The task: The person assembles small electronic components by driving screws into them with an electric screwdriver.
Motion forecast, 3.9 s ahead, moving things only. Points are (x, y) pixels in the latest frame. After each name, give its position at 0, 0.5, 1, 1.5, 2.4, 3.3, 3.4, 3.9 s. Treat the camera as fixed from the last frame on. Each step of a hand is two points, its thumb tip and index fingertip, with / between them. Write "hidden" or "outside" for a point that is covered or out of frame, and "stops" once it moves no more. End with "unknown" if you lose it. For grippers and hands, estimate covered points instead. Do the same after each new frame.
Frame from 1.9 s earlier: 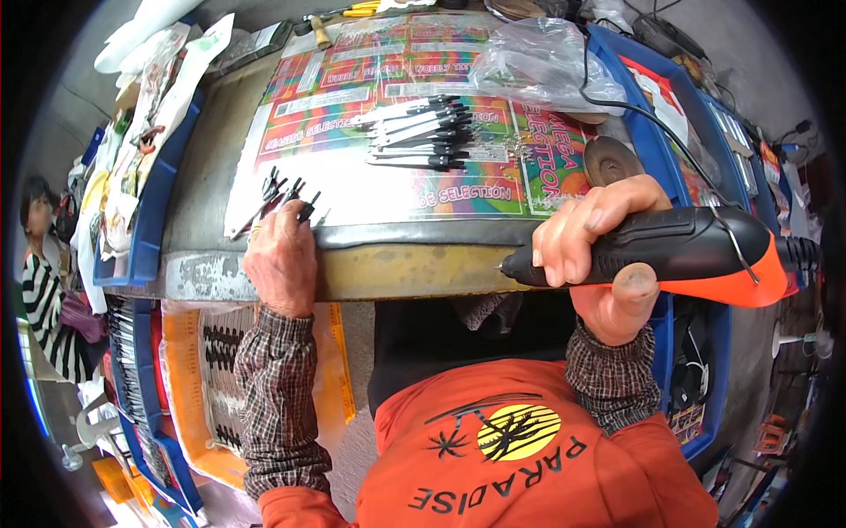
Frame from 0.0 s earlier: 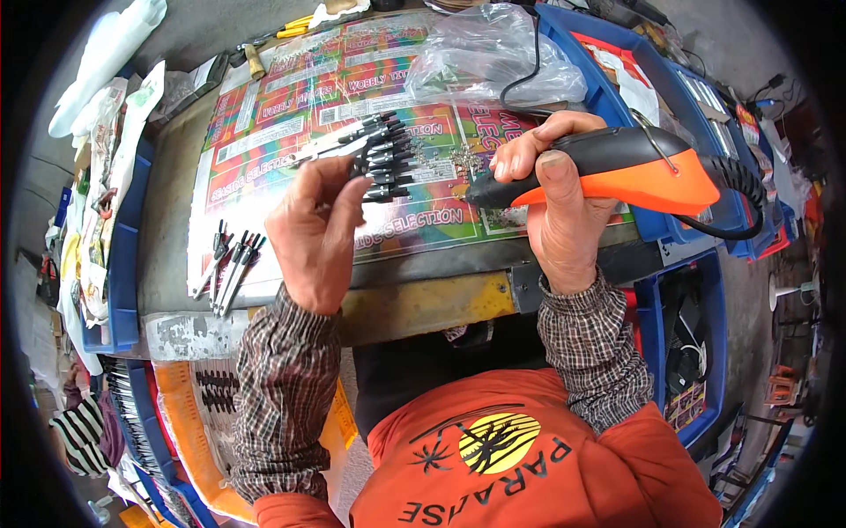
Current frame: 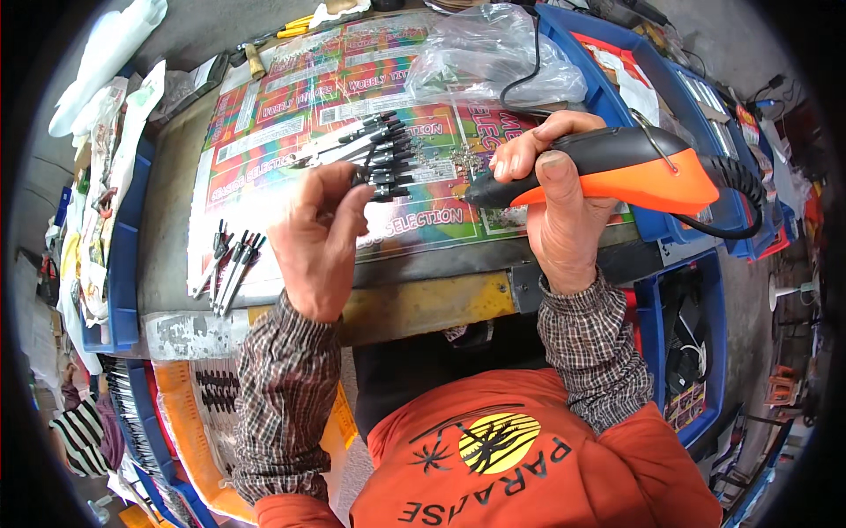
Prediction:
black and orange electric screwdriver: (601, 172) (609, 206) (605, 244) (611, 248) (620, 249) (618, 318) (610, 328) (561, 377)
silver compass-like part with black head: (349, 182) (420, 288) (421, 289) (423, 289) (422, 291) (412, 335) (408, 341) (414, 357)
left hand: (365, 189)/(355, 174) (423, 287)/(428, 271) (426, 292)/(426, 285) (424, 292)/(429, 270) (421, 297)/(438, 275) (410, 338)/(411, 319) (408, 348)/(411, 328) (415, 348)/(418, 340)
right hand: (546, 152)/(545, 128) (610, 190)/(582, 157) (672, 257)/(594, 185) (674, 266)/(597, 188) (675, 260)/(605, 187) (706, 388)/(618, 273) (685, 406)/(597, 288) (609, 456)/(530, 321)

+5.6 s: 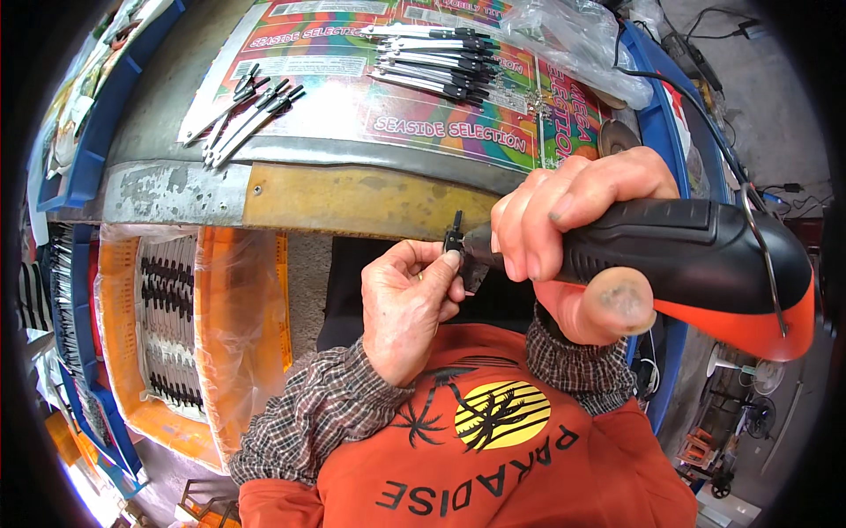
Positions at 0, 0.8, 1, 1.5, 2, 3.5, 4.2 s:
black and orange electric screwdriver: (648, 256) (635, 267) (628, 265) (628, 261) (637, 271) hidden (714, 221)
silver compass-like part with black head: (449, 261) (451, 260) (450, 261) (450, 260) (445, 256) (248, 135) (248, 135)
left hand: (453, 252)/(453, 256) (456, 253)/(456, 255) (454, 254)/(455, 257) (453, 252)/(454, 256) (452, 250)/(452, 254) (353, 70)/(367, 61) (417, 39)/(424, 40)
right hand: (617, 339)/(563, 187) (634, 401)/(577, 206) (624, 380)/(571, 190) (558, 353)/(539, 188) (578, 360)/(541, 199) unknown

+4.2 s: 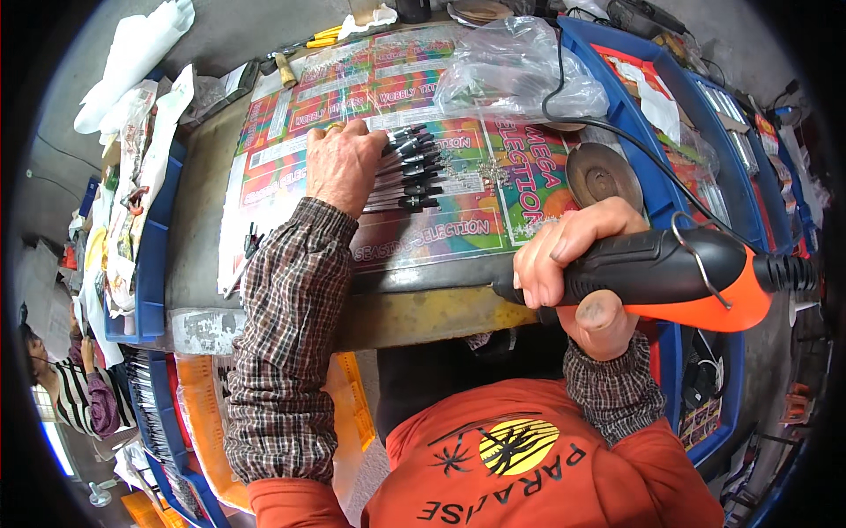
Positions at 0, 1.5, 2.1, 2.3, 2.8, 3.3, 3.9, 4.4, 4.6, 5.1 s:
black and orange electric screwdriver: (645, 275) (608, 183) (623, 203) (627, 206) (625, 211) (637, 216) (645, 252) (651, 293) (635, 308) (580, 361)
silver compass-like part with black head: hidden (435, 252) (446, 250) (447, 251) (451, 250) (452, 248) (452, 250) (433, 292) (424, 321) (431, 358)
left hand: (371, 151)/(378, 147) (443, 255)/(445, 242) (450, 252)/(450, 244) (455, 255)/(451, 245) (455, 255)/(463, 234) (455, 259)/(463, 243) (457, 256)/(464, 241) (438, 297)/(437, 282) (429, 326)/(431, 306) (433, 357)/(435, 341)
right hand: (583, 320)/(566, 237) (556, 166)/(573, 138) (623, 194)/(594, 151) (623, 203)/(598, 157) (607, 203)/(595, 158) (642, 214)/(613, 163) unknown

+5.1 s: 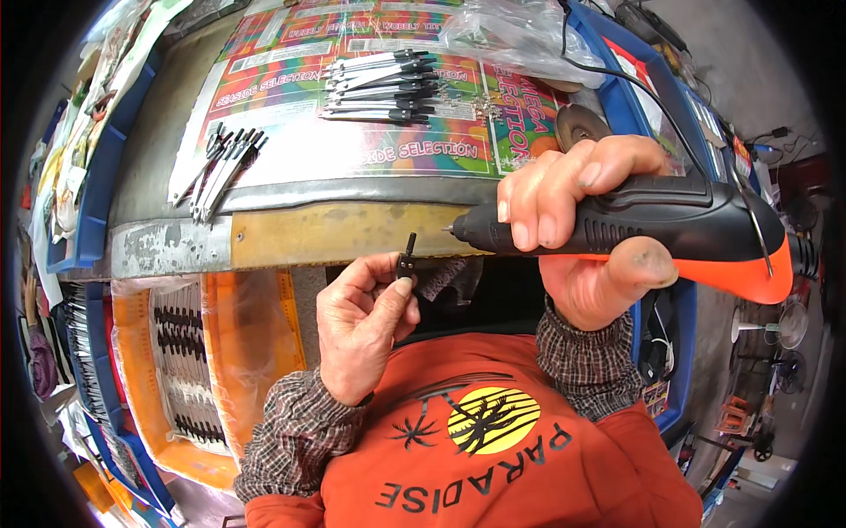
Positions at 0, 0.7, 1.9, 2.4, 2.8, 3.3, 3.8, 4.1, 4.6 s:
black and orange electric screwdriver: (628, 231) (591, 246) (579, 243) (571, 241) (547, 244) (546, 240) (552, 261) (528, 251) (503, 240)
silver compass-like part with black head: (403, 282) (419, 284) (425, 283) (428, 280) (433, 278) stops
left hand: (407, 280)/(409, 265) (421, 276)/(423, 269) (423, 274)/(427, 266) (427, 270)/(431, 275) stops
right hand: (687, 287)/(586, 159) (645, 335)/(552, 191) (648, 342)/(566, 206) (634, 335)/(558, 203) (505, 370)/(475, 218) (546, 362)/(484, 197) (596, 393)/(505, 229) (573, 372)/(493, 217) (450, 357)/(441, 217)

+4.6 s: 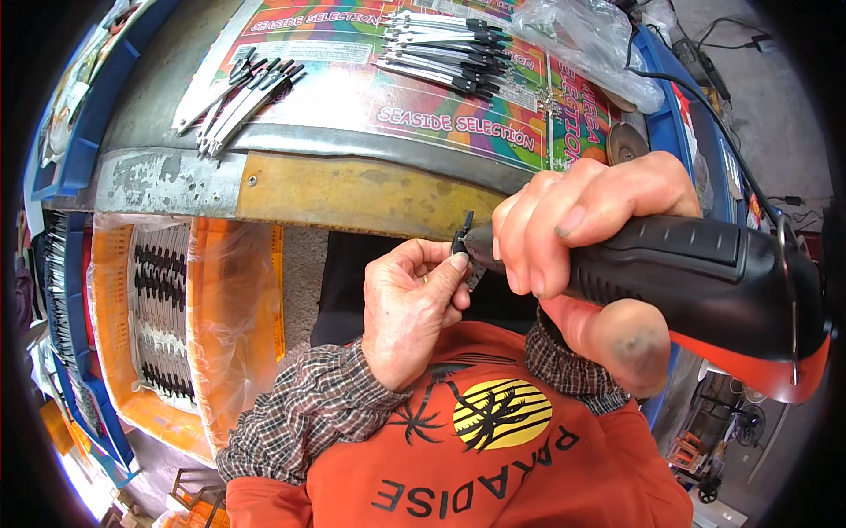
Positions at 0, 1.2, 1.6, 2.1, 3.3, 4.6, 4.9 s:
black and orange electric screwdriver: (654, 275) (729, 297) (725, 280) (722, 249) (688, 190) (701, 215) (703, 215)
silver compass-like part with black head: (456, 261) (370, 211) (270, 128) (257, 124) stops
silver compass-like part with black head: hidden hidden hidden hidden (448, 33) (469, 201) (474, 199)
left hand: (465, 256)/(465, 260) (372, 221)/(370, 202) (267, 133)/(274, 113) (355, 67)/(366, 51) (456, 36)/(455, 19) (462, 206)/(483, 194) (465, 203)/(498, 185)
right hand: (577, 391)/(566, 221) (657, 332)/(644, 220) (716, 307)/(670, 213) (688, 263)/(672, 189) (671, 165)/(651, 131) (751, 267)/(696, 167) (750, 263)/(692, 166)

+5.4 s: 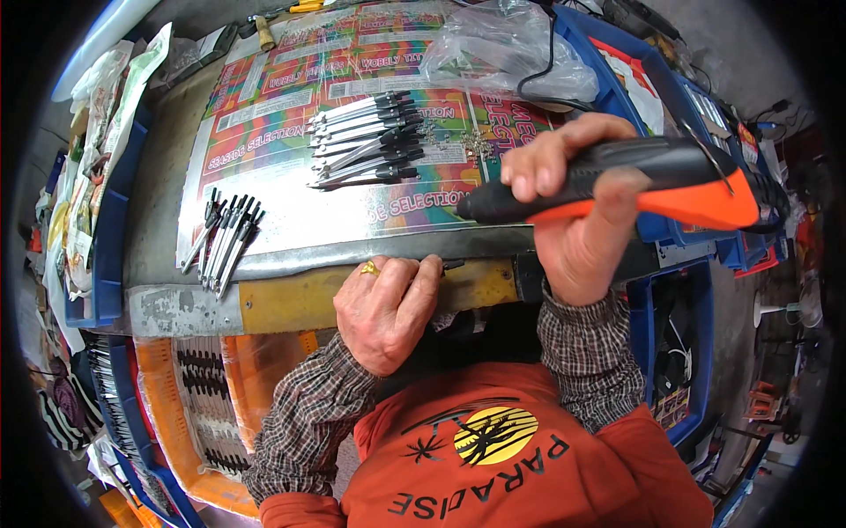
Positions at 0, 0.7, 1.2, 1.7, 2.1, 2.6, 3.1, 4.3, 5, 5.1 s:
black and orange electric screwdriver: (612, 185) (584, 167) (616, 228) (621, 236) (627, 235) (648, 261) (646, 305) (600, 338) (571, 340) (564, 347)
silver compass-like part with black head: (423, 271) (420, 272) (416, 271) (418, 270) (416, 268) (411, 270) (418, 319) (432, 326) stops
left hand: (416, 285)/(431, 259) (416, 281)/(427, 258) (414, 275)/(419, 266) (417, 271)/(430, 254) (411, 276)/(427, 255) (415, 272)/(422, 254) (421, 320)/(421, 295) (433, 324)/(437, 321) stops
right hand: (613, 178)/(579, 130) (575, 162)/(536, 115) (696, 261)/(601, 168) (687, 274)/(600, 175) (701, 273)/(611, 173) (707, 301)/(638, 196) (705, 378)/(640, 266) (639, 430)/(585, 313) (613, 434)/(541, 310) (595, 439)/(537, 315)

